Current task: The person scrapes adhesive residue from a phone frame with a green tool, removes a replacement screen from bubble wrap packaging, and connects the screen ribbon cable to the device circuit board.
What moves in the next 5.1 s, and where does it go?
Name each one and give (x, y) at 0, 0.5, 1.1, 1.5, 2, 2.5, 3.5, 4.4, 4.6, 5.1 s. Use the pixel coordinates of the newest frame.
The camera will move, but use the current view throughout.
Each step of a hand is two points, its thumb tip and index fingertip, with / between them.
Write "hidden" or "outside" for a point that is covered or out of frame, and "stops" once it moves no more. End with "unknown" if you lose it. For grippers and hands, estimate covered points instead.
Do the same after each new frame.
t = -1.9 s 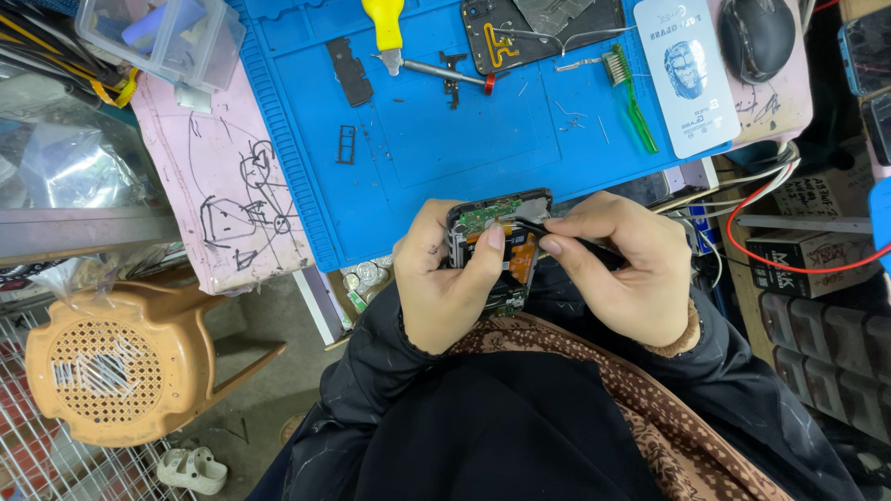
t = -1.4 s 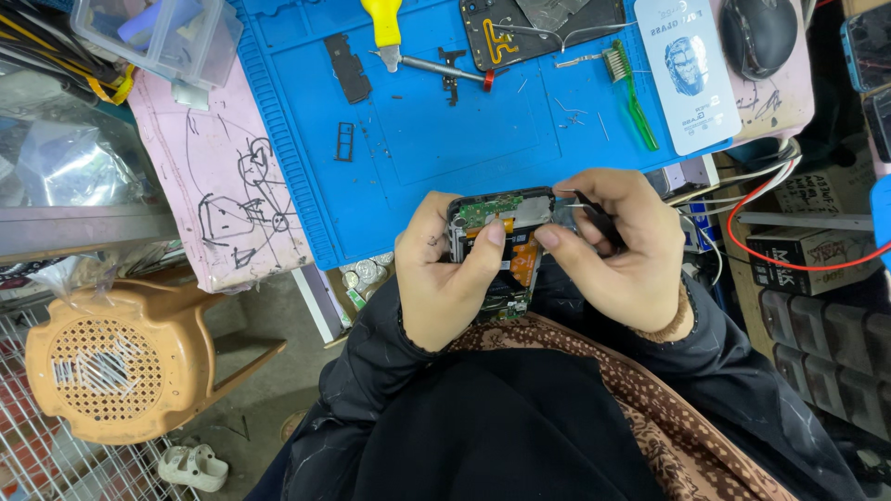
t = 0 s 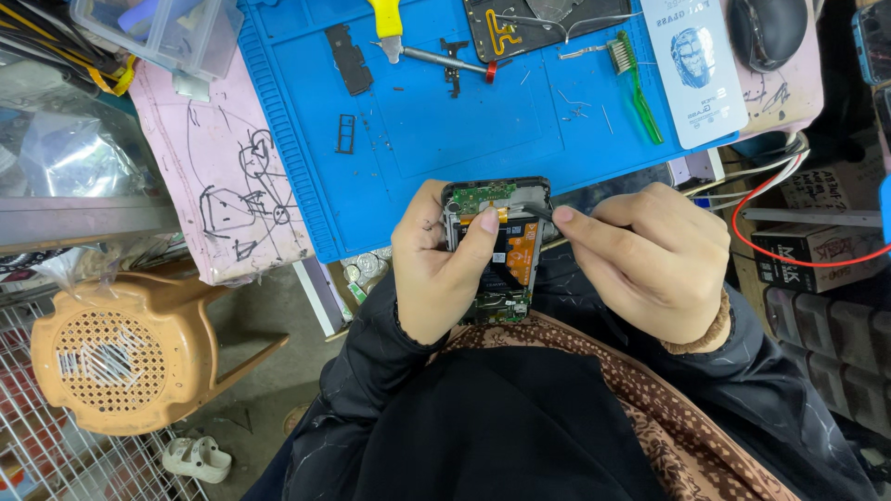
right hand: (573, 226)/(566, 211) (567, 227)/(556, 211) stops

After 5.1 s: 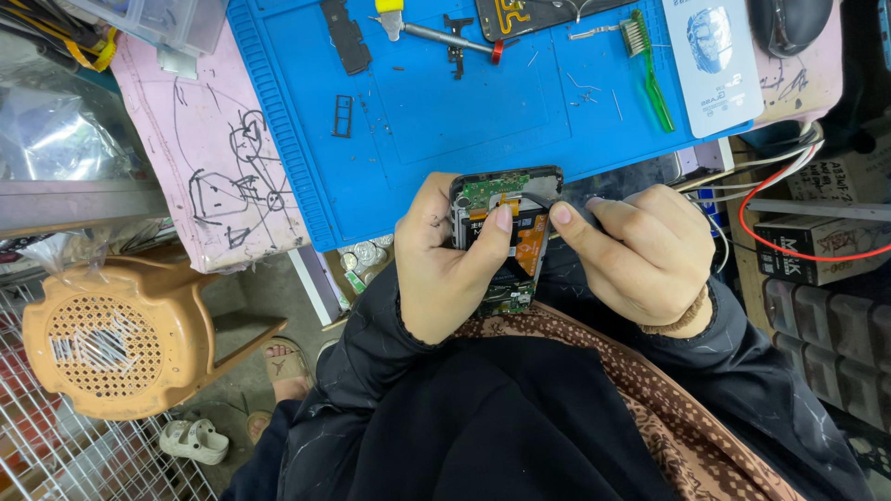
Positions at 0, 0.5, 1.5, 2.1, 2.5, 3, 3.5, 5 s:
black curved tweezers: (564, 212) (562, 208) (563, 194) (560, 195) (561, 194) (559, 196) (558, 197) (555, 203)
left hand: (506, 212)/(492, 192) (501, 207)/(493, 188) (502, 191)/(501, 174) (502, 194)/(499, 180) (498, 192)/(495, 178) (497, 191)/(497, 176) (500, 195)/(493, 176) (496, 191)/(489, 184)
right hand: (579, 229)/(559, 207) (575, 221)/(555, 202) (571, 206)/(554, 188) (567, 205)/(552, 189) (563, 203)/(553, 190) (564, 206)/(551, 192) (568, 206)/(551, 191) (564, 215)/(548, 191)

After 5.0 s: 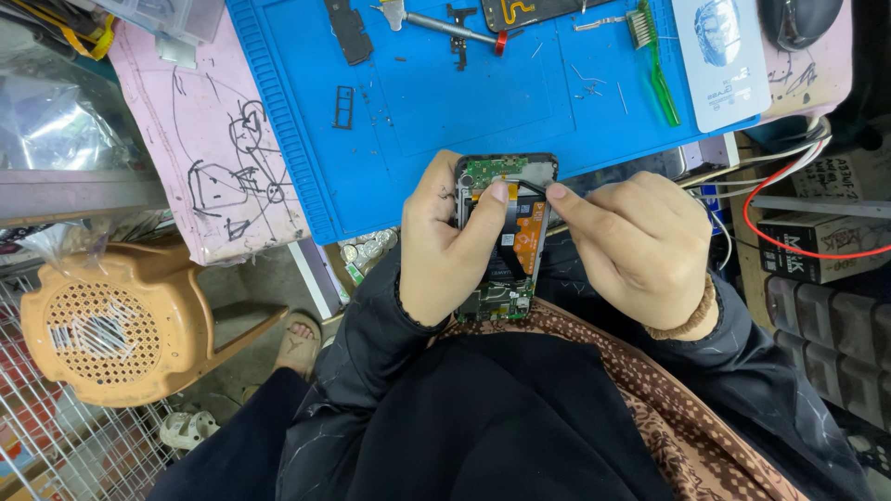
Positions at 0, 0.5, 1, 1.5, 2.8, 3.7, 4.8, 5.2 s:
opened smartphone with exposed circuit board: (503, 237) (503, 235) (502, 235) (500, 237) (502, 237) (424, 173) (511, 203) (526, 213)
black curved tweezers: (561, 196) (562, 197) (561, 195) (569, 194) (598, 201) (534, 89) stops
left hand: (501, 185)/(494, 177) (504, 186)/(492, 180) (500, 184)/(495, 173) (498, 185)/(493, 168) (499, 186)/(496, 171) (393, 143)/(361, 106) (483, 248)/(484, 180) (504, 268)/(511, 213)
right hand: (569, 209)/(554, 184) (575, 209)/(557, 183) (574, 214)/(552, 186) (576, 203)/(561, 191) (566, 207)/(583, 152) (506, 190)/(501, 133) (506, 245)/(495, 217) (520, 245)/(503, 240)

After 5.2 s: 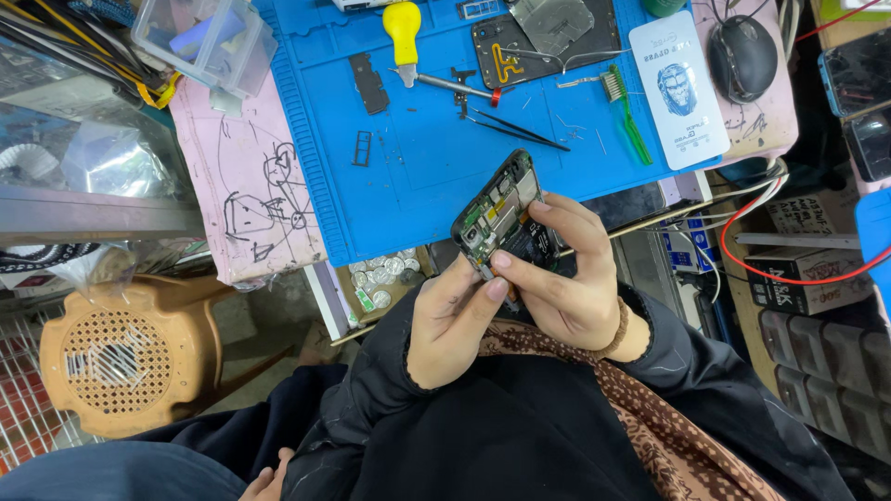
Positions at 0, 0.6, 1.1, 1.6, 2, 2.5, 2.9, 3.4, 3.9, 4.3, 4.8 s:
opened smartphone with exposed circuit board: (518, 237) (522, 239) (521, 231) (517, 222) (519, 221) (520, 222) (522, 222) (523, 222) (518, 220) stops
left hand: (500, 286)/(505, 238) (505, 286)/(512, 239) (506, 275)/(510, 222) (499, 268)/(503, 215) (503, 264)/(505, 212) (508, 267)/(507, 212) (513, 265)/(515, 216) (515, 269)/(515, 220) (512, 268)/(514, 222) (501, 261)/(511, 218) (506, 264)/(509, 216)
right hand: (514, 267)/(499, 257) (512, 263)/(499, 261) (515, 254)/(501, 251) (516, 251)/(501, 238) (518, 251)/(504, 239) (519, 249)/(504, 238) (525, 247)/(505, 240) (524, 251)/(504, 243) (527, 253)/(502, 237) (520, 243)/(498, 225) (520, 243)/(500, 230)

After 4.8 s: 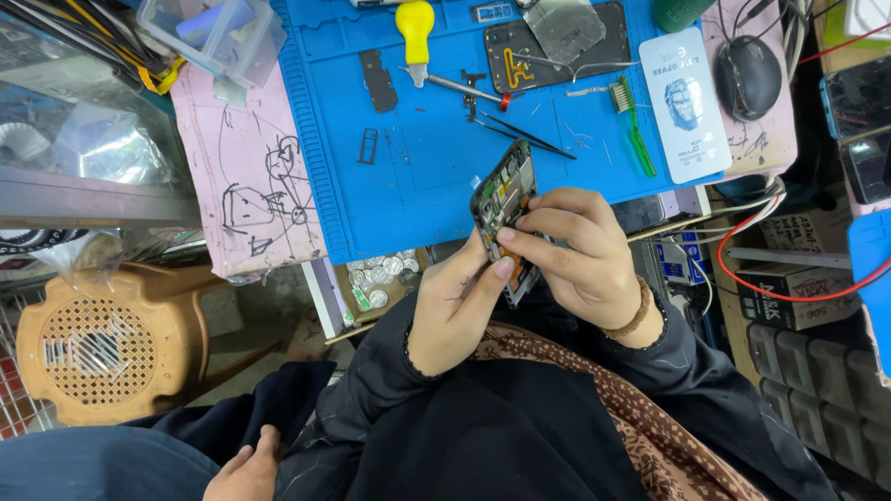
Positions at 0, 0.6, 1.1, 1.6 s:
opened smartphone with exposed circuit board: (514, 220) (532, 246) stops
left hand: (505, 266)/(510, 218) (511, 271)/(522, 225) (516, 280)/(527, 234) (515, 275)/(526, 226)
right hand: (520, 246)/(501, 231) (534, 260)/(566, 215) (523, 260)/(560, 182) (530, 259)/(560, 176)

